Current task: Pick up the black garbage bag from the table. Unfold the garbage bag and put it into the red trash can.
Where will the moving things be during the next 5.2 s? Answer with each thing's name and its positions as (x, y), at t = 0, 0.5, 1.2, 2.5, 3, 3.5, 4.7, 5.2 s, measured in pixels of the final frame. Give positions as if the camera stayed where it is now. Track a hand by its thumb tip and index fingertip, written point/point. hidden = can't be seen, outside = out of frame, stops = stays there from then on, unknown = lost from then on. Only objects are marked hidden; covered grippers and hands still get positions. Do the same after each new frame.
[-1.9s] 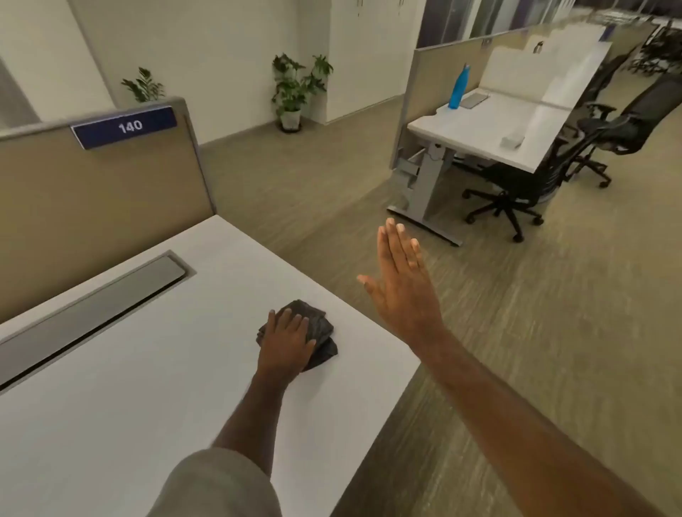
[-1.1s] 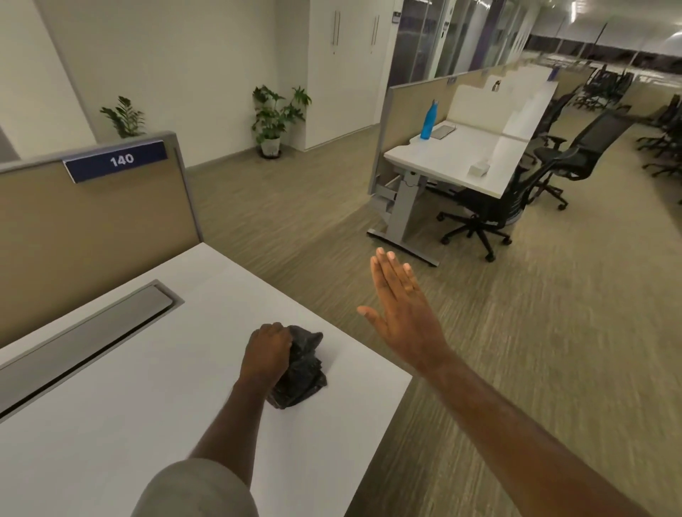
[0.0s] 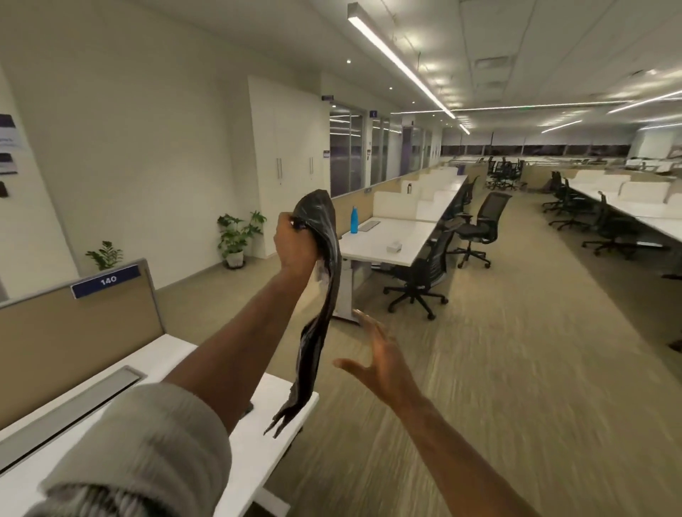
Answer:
black garbage bag: (328, 298) (413, 318) (477, 459) outside outside outside outside outside
left hand: (303, 232)/(306, 221) (364, 246)/(372, 243) (370, 403)/(375, 394) outside outside outside outside outside
right hand: (332, 359)/(355, 308) (409, 408)/(430, 371) (533, 472)/(535, 470) outside outside outside outside outside

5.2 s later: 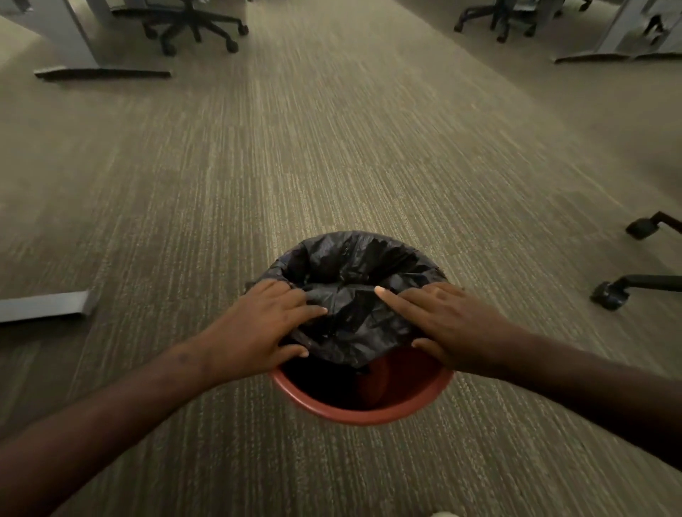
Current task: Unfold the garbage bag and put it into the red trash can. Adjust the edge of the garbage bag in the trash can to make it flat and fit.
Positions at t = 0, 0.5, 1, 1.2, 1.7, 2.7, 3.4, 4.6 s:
black garbage bag: (352, 298) (354, 309) (361, 330) (362, 326) (364, 306) (349, 333) (355, 336) (350, 325)
red trash can: (359, 352) (359, 352) (359, 352) (359, 352) (359, 352) (359, 352) (359, 352) (351, 339)
left hand: (308, 356)/(324, 309) (278, 357)/(287, 355) (278, 414)/(279, 415) (281, 395)/(284, 387) (370, 355)/(381, 357) (326, 348)/(319, 340) (332, 241)/(316, 243) (252, 305)/(247, 313)
right hand: (409, 348)/(382, 283) (437, 349)/(435, 351) (448, 407)/(442, 407) (456, 395)/(438, 387) (373, 450)/(355, 394) (367, 341)/(366, 330) (394, 247)/(398, 244) (444, 311)/(441, 302)

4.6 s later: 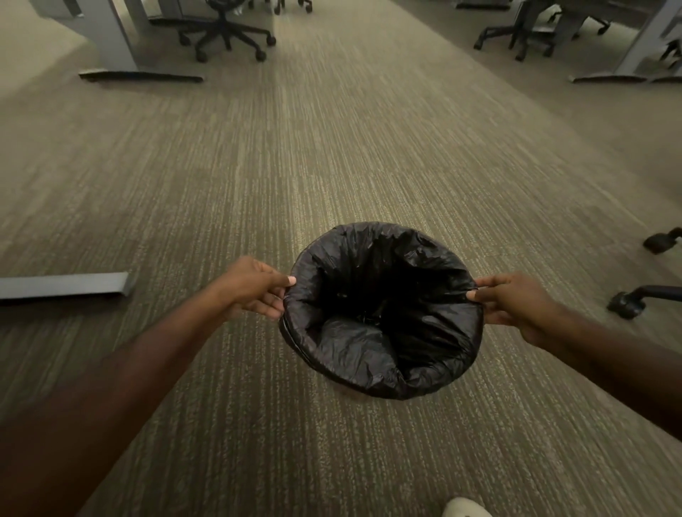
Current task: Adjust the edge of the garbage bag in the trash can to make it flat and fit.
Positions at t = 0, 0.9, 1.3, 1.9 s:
black garbage bag: (380, 309) (186, 263) (114, 272) (99, 270)
red trash can: (378, 325) (183, 285) (112, 299) (106, 299)
left hand: (293, 283)/(287, 292) (67, 276)/(71, 284) outside outside
right hand: (470, 299)/(467, 292) (272, 224)/(268, 221) (195, 218)/(194, 212) (172, 217)/(176, 223)

